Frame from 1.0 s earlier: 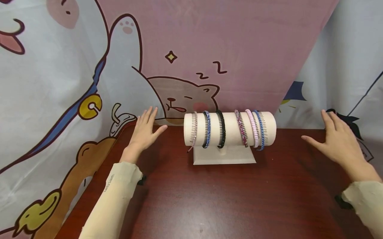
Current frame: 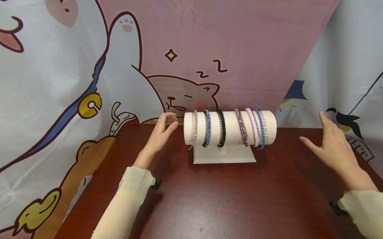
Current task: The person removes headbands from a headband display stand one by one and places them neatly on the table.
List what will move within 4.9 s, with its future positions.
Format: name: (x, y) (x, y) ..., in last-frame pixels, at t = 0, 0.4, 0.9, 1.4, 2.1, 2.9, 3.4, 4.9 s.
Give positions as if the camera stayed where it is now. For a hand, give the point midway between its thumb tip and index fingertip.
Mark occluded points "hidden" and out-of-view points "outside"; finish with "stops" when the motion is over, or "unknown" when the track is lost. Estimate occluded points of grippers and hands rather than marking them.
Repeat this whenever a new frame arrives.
blue striped headband: (262, 126) (262, 126) (262, 126) (262, 126) (262, 126) (259, 127) (264, 127) (283, 121)
left hand: (181, 119) (191, 119) stops
right hand: (317, 125) (312, 127) (297, 132) (279, 142) (269, 149) (264, 151) (266, 150) (300, 132)

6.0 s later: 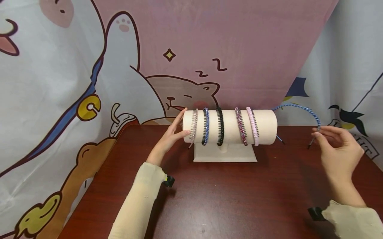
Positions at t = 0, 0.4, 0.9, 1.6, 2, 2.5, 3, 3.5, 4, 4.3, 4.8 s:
blue striped headband: (297, 119) (301, 120) (305, 121) (313, 122) (316, 124) (322, 127) (326, 130) (321, 134) (312, 138) (308, 138) (306, 138)
right hand: (324, 129) (329, 130) (336, 130) (345, 132) (348, 135) (355, 137) (359, 139) (351, 145) (341, 146) (336, 146) (332, 147)

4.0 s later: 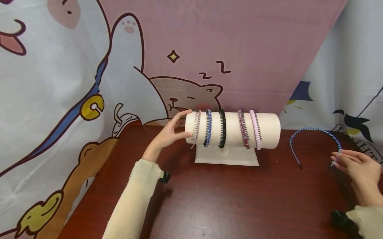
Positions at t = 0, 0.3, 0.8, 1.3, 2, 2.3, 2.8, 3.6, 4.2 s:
blue striped headband: (315, 142) (311, 143) (310, 143) (305, 144) stops
right hand: (345, 152) (340, 151) (336, 152) (332, 151) (338, 154) (339, 153) (341, 153) (339, 153) (336, 153)

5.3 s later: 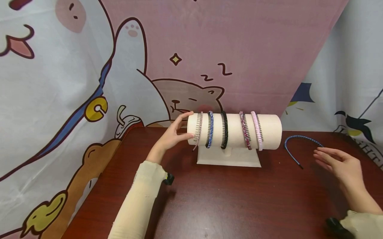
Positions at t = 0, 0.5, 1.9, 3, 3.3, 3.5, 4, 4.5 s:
right hand: (322, 150) (314, 149) (293, 148) (278, 145) (271, 146) (268, 147) (268, 147) (271, 147)

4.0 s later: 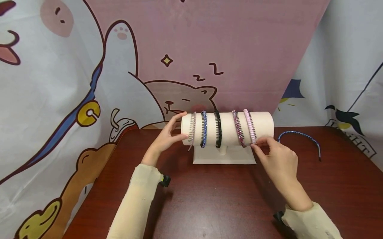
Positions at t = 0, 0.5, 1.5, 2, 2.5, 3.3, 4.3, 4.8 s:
light pink headband: (251, 127) (255, 125) (264, 125) (273, 125) (275, 126) (282, 123) (295, 123) (298, 126)
right hand: (261, 144) (264, 144) (275, 141) (284, 138) (284, 139) (296, 132) (316, 133) (326, 135)

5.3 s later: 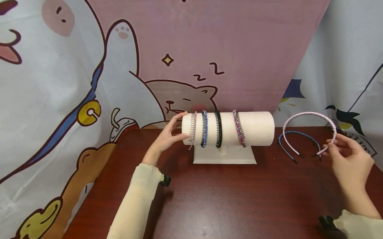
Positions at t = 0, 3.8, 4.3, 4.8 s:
light pink headband: (309, 129) (339, 148) stops

